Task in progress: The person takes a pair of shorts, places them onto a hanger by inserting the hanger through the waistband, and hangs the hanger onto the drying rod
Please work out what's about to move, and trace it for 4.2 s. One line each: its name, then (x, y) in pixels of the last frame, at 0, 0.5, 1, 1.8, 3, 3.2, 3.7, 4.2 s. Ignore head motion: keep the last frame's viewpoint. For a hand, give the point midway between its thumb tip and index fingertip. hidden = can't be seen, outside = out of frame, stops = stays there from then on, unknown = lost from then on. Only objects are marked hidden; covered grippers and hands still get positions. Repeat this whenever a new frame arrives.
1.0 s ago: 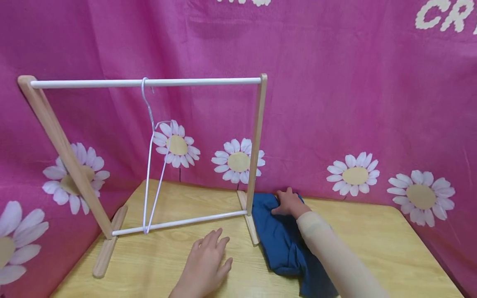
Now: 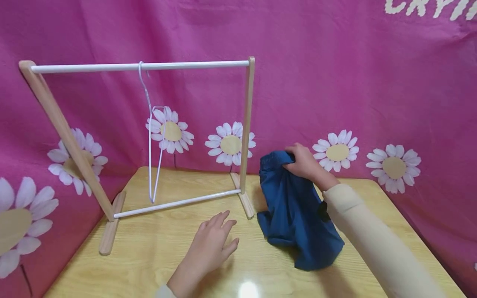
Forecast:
blue drawstring shorts: (297, 211) (293, 187) (274, 222) (273, 235) (270, 242) (268, 241) (272, 238) (263, 229)
left hand: (240, 227) (240, 211) (234, 189) (251, 195) (230, 183) (224, 178) (215, 174) (224, 178)
right hand: (284, 160) (298, 136) (283, 164) (276, 187) (284, 200) (287, 202) (303, 183) (305, 165)

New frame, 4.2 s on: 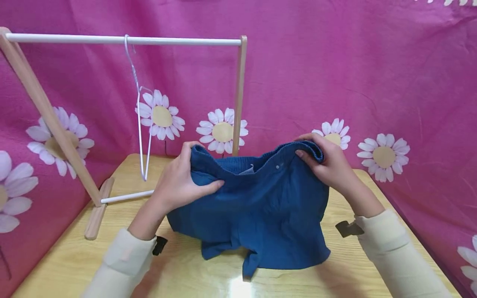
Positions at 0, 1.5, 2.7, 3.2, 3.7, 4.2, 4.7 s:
blue drawstring shorts: (252, 207) (260, 186) (258, 208) (257, 209) (256, 211) (257, 212) (260, 213)
left hand: (214, 162) (223, 142) (218, 165) (219, 166) (217, 168) (221, 169) (238, 180)
right hand: (296, 150) (307, 131) (288, 169) (286, 173) (280, 170) stops

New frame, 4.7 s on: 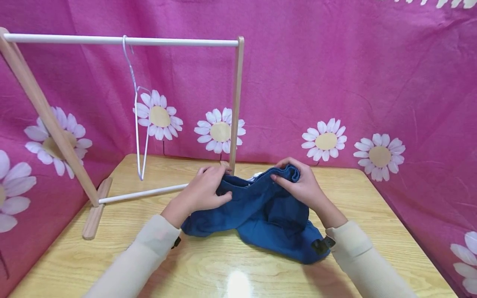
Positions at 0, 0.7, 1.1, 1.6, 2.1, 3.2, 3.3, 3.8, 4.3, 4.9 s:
blue drawstring shorts: (257, 212) (256, 209) (254, 211) (253, 212) (253, 211) (252, 210) (252, 211) (252, 213) (251, 219) (250, 220)
left hand: (235, 180) (235, 167) (241, 172) (239, 167) (251, 171) (249, 166) (251, 166) (254, 169) (261, 193) (260, 197)
right hand: (276, 171) (276, 171) (270, 174) (266, 175) (265, 174) (262, 175) (260, 176) (261, 174) (250, 159) (243, 162)

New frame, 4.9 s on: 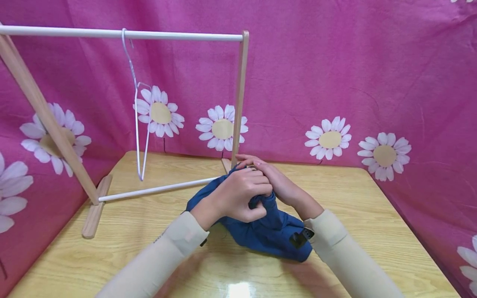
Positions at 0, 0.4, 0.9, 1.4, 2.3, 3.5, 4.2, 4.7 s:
blue drawstring shorts: (253, 222) (251, 219) (255, 219) (251, 223) (251, 224) (246, 221) (242, 210) (240, 205)
left hand: (264, 198) (268, 194) (261, 190) (248, 181) (236, 176) (256, 173) (238, 155) (239, 157)
right hand: (246, 161) (251, 162) (255, 167) (258, 164) (269, 162) (267, 169) (269, 160) (272, 160)

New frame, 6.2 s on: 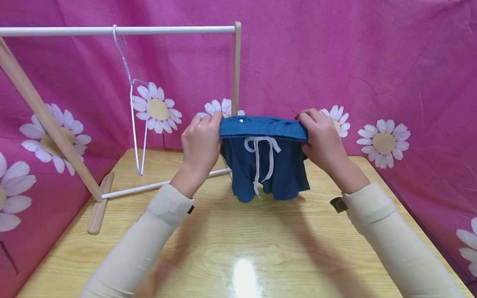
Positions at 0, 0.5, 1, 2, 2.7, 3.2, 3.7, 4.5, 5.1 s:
blue drawstring shorts: (265, 161) (271, 184) (262, 202) (260, 195) (256, 197) (253, 198) (254, 201) (258, 201) (262, 202)
left hand: (223, 123) (225, 136) (227, 152) (220, 148) (217, 156) (209, 166) (206, 181) (201, 177) (198, 196)
right hand: (302, 131) (303, 130) (288, 162) (306, 143) (306, 140) (308, 142) (307, 140) (305, 141) (309, 137)

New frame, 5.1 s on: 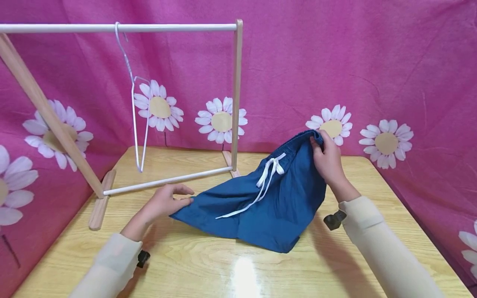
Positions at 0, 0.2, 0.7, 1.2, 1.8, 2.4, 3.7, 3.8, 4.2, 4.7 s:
left hand: (198, 194) (198, 199) (235, 215) (272, 219) (263, 190) (288, 214) (266, 236) (263, 231) (251, 240) (252, 175)
right hand: (310, 136) (309, 135) (303, 136) (303, 136) (306, 138) (305, 138) (308, 138) (309, 137) (309, 137) (292, 140)

